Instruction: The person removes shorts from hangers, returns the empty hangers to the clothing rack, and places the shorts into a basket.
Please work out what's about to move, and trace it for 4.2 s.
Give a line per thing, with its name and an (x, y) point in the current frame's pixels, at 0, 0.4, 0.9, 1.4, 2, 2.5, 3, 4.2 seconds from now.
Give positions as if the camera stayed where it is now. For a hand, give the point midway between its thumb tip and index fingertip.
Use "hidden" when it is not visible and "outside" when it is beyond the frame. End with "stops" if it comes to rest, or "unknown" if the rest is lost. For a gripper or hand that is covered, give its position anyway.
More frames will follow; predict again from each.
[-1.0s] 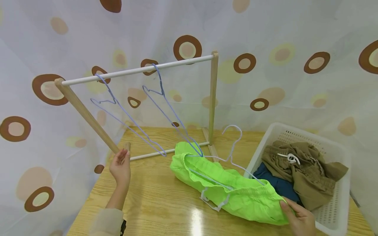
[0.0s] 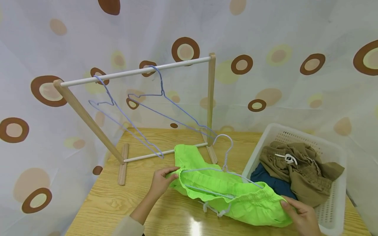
neon green shorts: (230, 195) (228, 195) (228, 194) (231, 194) (234, 198) (233, 202) (229, 204) (218, 203)
white wire hanger: (223, 177) (219, 181) (217, 177) (213, 171) (208, 167) (210, 171) (212, 172) (219, 178)
left hand: (185, 170) (190, 179) (187, 175) (182, 173) (178, 173) (176, 174) (178, 176) (181, 180)
right hand: (278, 193) (275, 193) (274, 188) (287, 184) (301, 188) (300, 197) (296, 199) (285, 185)

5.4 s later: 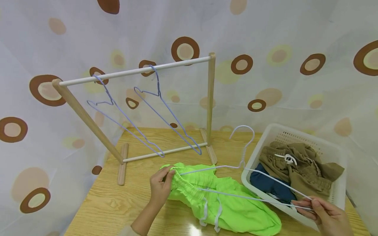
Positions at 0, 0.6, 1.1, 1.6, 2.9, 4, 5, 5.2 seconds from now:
neon green shorts: (217, 203) (223, 201) (218, 205) (205, 200) stops
white wire hanger: (241, 179) (281, 176) (279, 161) (269, 154) (253, 141) (212, 99) (199, 102) (199, 102)
left hand: (182, 167) (187, 167) (194, 171) (171, 167) (100, 130) (107, 131) stops
right hand: (309, 195) (356, 204) (351, 198) (342, 191) (324, 171) (268, 128) (239, 130) (239, 131)

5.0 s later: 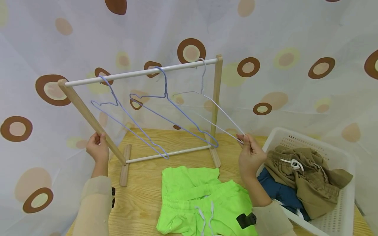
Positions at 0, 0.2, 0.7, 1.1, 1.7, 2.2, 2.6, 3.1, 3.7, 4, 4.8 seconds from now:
neon green shorts: (210, 203) (210, 203) (210, 203) (210, 203) (210, 203) (208, 204) (208, 204) (209, 206) (219, 209) (226, 210) (283, 206)
left hand: (111, 131) (110, 132) (110, 132) (110, 132) (110, 133) (111, 137) (111, 138) (138, 153) (182, 158) (197, 157) (220, 160)
right hand: (246, 133) (245, 135) (257, 137) (215, 192) (207, 204) (208, 204) (210, 204) (218, 201) (228, 205) (232, 200) (288, 179)

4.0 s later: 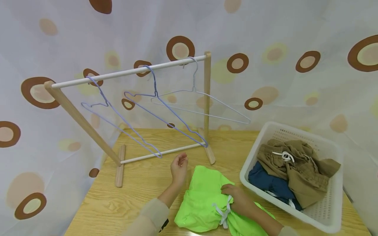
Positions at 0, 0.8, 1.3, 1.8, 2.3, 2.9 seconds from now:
neon green shorts: (216, 203) (266, 194) (291, 178) (295, 164) (287, 174) hidden
left hand: (190, 155) (214, 157) (232, 161) (243, 166) (246, 169) unknown
right hand: (226, 196) (277, 170) (312, 148) (323, 141) (287, 165) unknown

